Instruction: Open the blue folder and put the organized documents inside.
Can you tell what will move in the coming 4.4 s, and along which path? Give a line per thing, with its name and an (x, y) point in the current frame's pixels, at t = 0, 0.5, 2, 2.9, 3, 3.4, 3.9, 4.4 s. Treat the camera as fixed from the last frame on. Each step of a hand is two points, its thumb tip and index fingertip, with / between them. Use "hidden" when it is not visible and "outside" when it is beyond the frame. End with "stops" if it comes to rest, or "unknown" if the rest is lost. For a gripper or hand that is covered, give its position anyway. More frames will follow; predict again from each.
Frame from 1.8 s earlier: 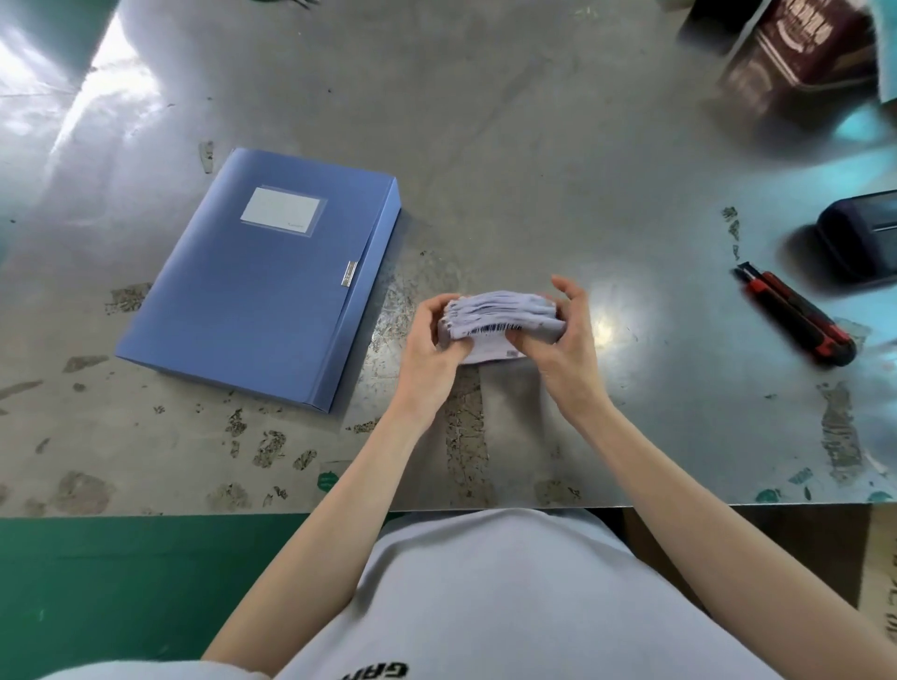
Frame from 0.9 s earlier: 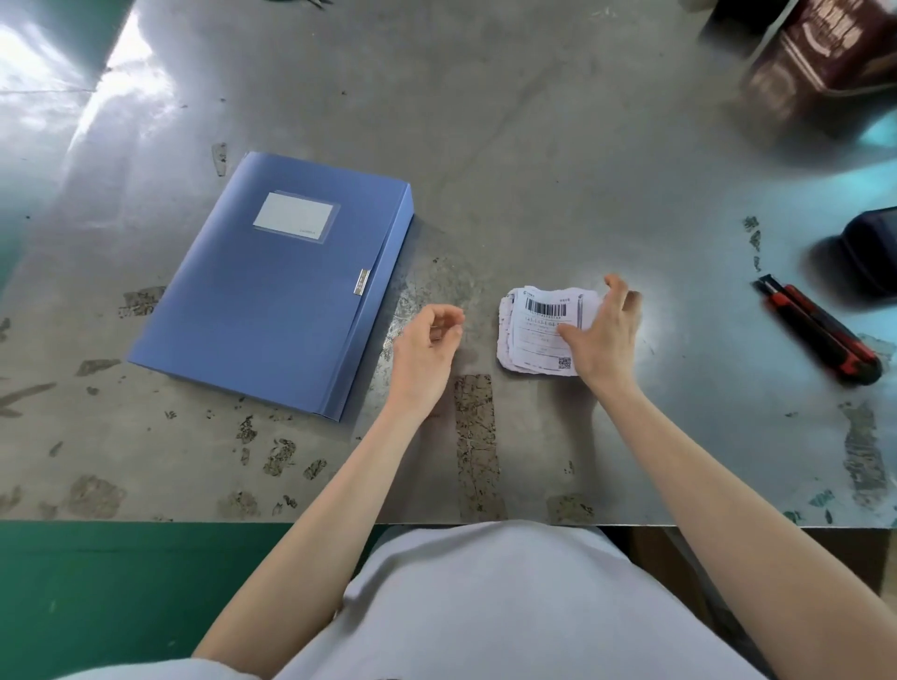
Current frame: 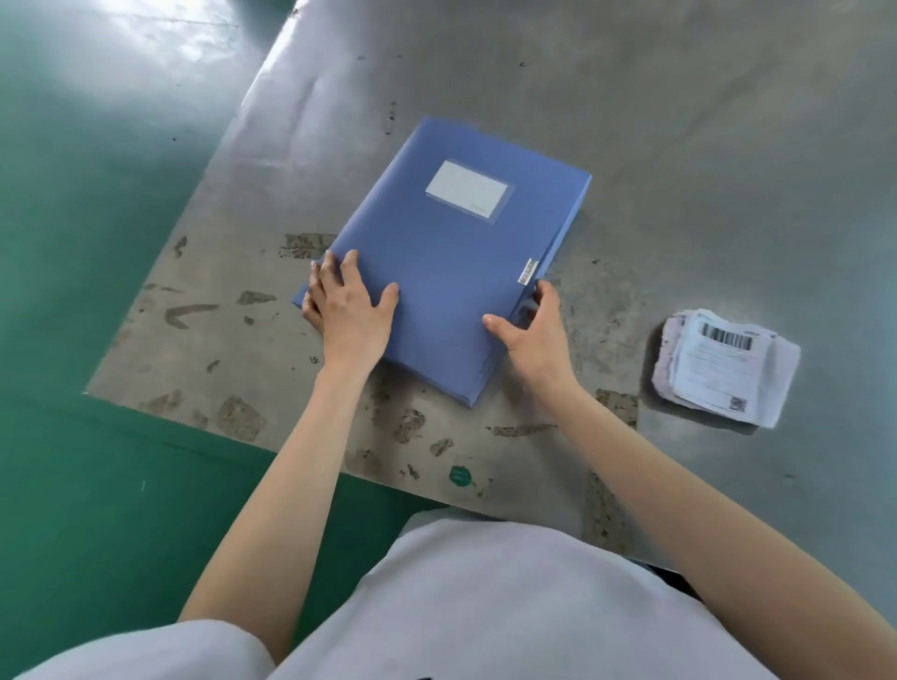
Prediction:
blue box folder: (448, 258) (475, 262) (573, 290) (573, 303) (569, 302) (543, 296) (548, 292) (553, 287)
left hand: (388, 285)/(350, 255) (409, 298)/(367, 275) (587, 418)/(555, 338) (503, 339)/(503, 348) (473, 337)/(483, 352) (335, 346)/(350, 356) (373, 361)/(392, 378) (650, 325)/(652, 321)
right hand: (485, 313)/(540, 280) (505, 313)/(558, 279) (673, 326)/(653, 307) (651, 333)/(667, 301) (643, 333)/(667, 296) (596, 348)/(656, 301) (596, 342)/(658, 299) (759, 329)/(822, 306)

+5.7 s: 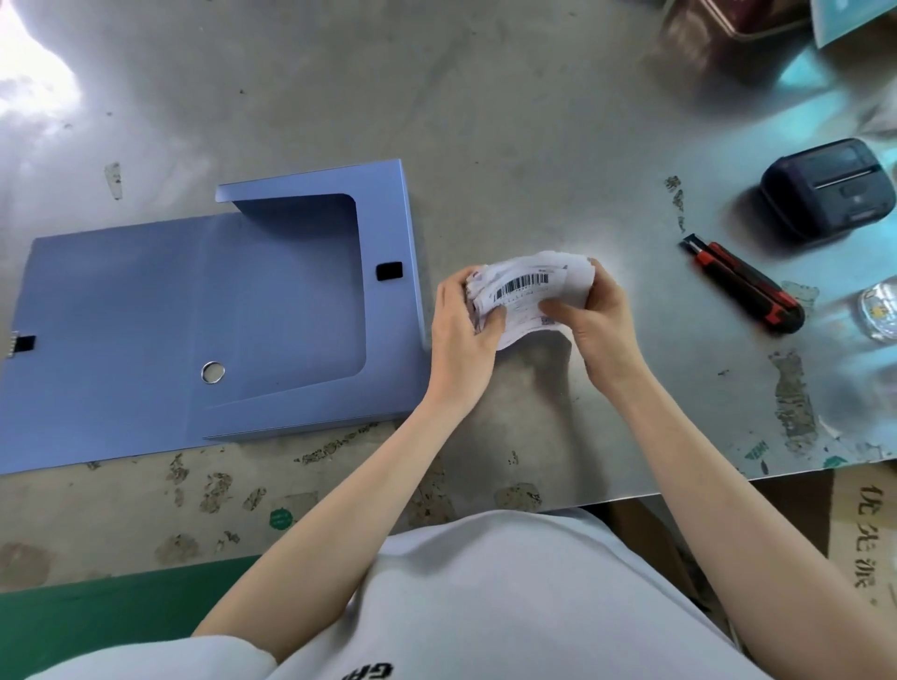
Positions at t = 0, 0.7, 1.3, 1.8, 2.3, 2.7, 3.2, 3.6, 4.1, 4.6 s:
stack of white barcode labels: (528, 296) (483, 289) (288, 311) (334, 316) stops
left hand: (497, 311)/(480, 274) (447, 294)/(429, 287) (261, 323)/(241, 325) (316, 320)/(302, 314) (206, 364)/(176, 357) (154, 423)/(101, 438) (142, 419)/(139, 407) (155, 418)/(158, 421) (183, 414)/(183, 399) (196, 420)/(213, 414)
right hand: (542, 314)/(547, 269) (519, 296)/(519, 276) (350, 294)/(348, 271) (400, 292)/(396, 263) (357, 336)/(386, 271) (361, 333)/(388, 272) (362, 335)/(387, 274) (358, 334)/(389, 271) (373, 318)/(395, 274) (393, 290)/(403, 263)

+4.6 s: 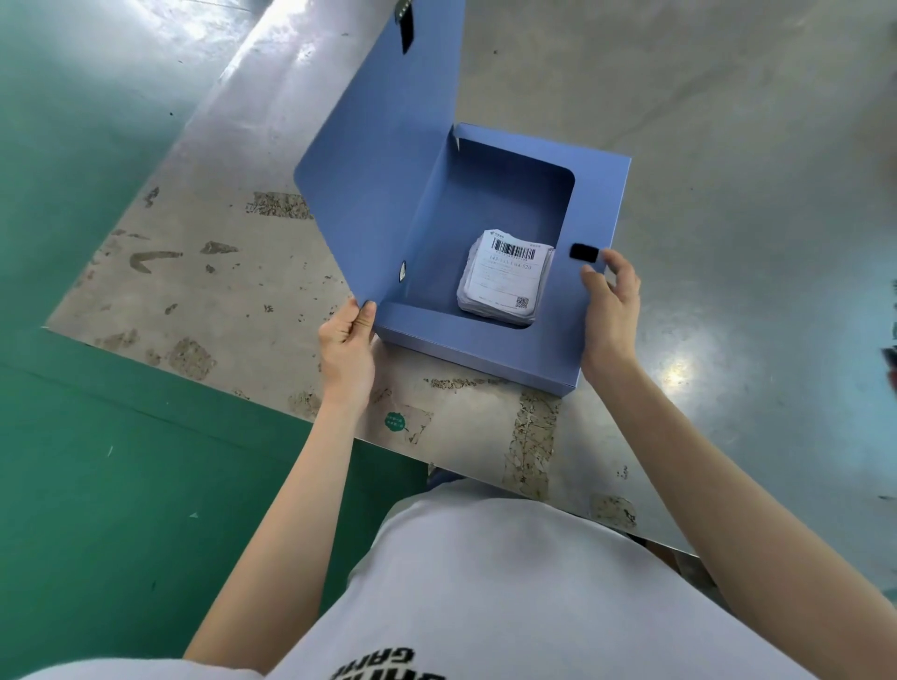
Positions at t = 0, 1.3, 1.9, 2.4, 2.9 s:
blue box folder: (493, 257) (511, 251) (509, 255) stops
left hand: (372, 307)/(384, 309) (390, 336)/(400, 300) (420, 330)/(405, 297) (438, 316)/(419, 278) (432, 295)/(412, 264)
right hand: (585, 270)/(599, 251) (584, 275)/(591, 289) (584, 288)/(597, 303) (582, 286)/(596, 253) (573, 284)/(598, 250)

